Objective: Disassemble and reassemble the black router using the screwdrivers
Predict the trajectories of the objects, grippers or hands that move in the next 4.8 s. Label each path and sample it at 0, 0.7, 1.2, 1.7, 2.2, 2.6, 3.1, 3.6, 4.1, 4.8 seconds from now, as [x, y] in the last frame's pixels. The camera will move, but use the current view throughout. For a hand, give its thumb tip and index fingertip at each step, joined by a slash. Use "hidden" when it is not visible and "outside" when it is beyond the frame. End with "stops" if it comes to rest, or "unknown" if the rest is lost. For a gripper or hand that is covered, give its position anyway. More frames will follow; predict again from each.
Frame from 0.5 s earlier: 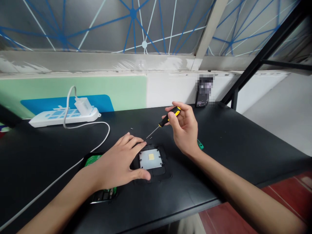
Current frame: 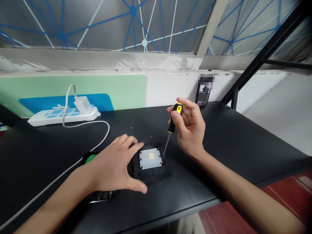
black and yellow screwdriver: [173, 125] [166, 133] [168, 137] [171, 138] [170, 143] [169, 140] [170, 143] [171, 138] stops
right hand: [172, 113]/[177, 101] [161, 128]/[167, 109] [171, 131]/[170, 118] [163, 141]/[174, 130] [177, 135]/[173, 132] [159, 147]/[172, 131] [177, 138]/[172, 129] [159, 141]/[170, 130] [180, 134]/[172, 131] [180, 133]/[171, 124]

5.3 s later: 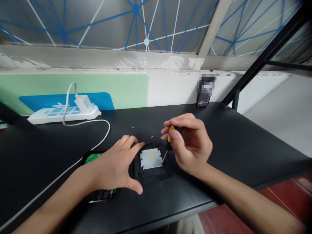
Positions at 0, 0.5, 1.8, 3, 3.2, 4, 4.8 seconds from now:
right hand: [171, 134]/[172, 123] [166, 142]/[171, 127] [185, 134]/[176, 125] [168, 138]/[169, 125] [163, 137]/[167, 123] [177, 131]/[174, 119] [189, 131]/[178, 123]

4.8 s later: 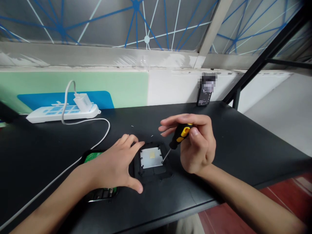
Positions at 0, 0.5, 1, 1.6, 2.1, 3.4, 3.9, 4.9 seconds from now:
black and yellow screwdriver: [176, 139] [175, 138] [175, 137] [175, 140] [175, 140] [172, 136] [175, 123] [171, 122]
tiny screw: [162, 162] [162, 162] [162, 162] [162, 162] [163, 162] [162, 162] [157, 144] [152, 139]
left hand: [144, 190]/[147, 146] [144, 190]/[147, 146] [143, 190]/[146, 145] [143, 190]/[146, 145] [143, 190]/[146, 146] [144, 190]/[147, 146] [144, 191]/[147, 145] [157, 177]/[155, 143]
right hand: [190, 130]/[179, 121] [184, 129]/[178, 117] [166, 135]/[173, 123] [180, 135]/[177, 124] [187, 131]/[178, 122] [173, 130]/[175, 115] [181, 113]/[187, 105] [176, 116]/[181, 109]

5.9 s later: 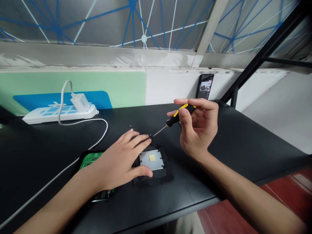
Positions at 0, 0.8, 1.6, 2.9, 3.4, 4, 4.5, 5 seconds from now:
black and yellow screwdriver: [174, 119] [153, 131] [145, 134] [144, 138] [144, 140] [143, 141] [146, 138] [145, 137]
left hand: [154, 173]/[151, 140] [147, 192]/[143, 153] [150, 191]/[146, 151] [144, 192]/[145, 152] [145, 192]/[147, 148] [146, 192]/[146, 151] [146, 192]/[145, 152] [147, 193]/[148, 150]
right hand: [182, 111]/[189, 102] [145, 132]/[156, 113] [134, 139]/[145, 120] [147, 139]/[140, 124] [132, 146]/[139, 131] [130, 150]/[134, 131] [150, 137]/[142, 121] [139, 139]/[134, 126]

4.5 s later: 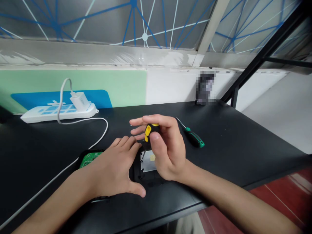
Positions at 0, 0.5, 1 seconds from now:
left hand: [146, 192]/[146, 152] [148, 193]/[149, 150] [146, 192]/[143, 158]
right hand: [152, 137]/[144, 120] [141, 138]/[136, 125] [128, 150]/[135, 134]

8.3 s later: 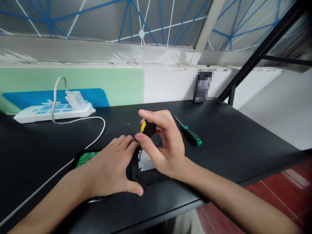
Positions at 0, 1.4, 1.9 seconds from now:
black and yellow screwdriver: [146, 132] [167, 112] [167, 111]
tiny screw: [139, 160] [150, 135] hidden
left hand: [146, 188]/[143, 150] [148, 188]/[140, 151] [161, 173]/[154, 139]
right hand: [139, 136]/[136, 116] [167, 103]/[173, 93] [168, 102]/[173, 92]

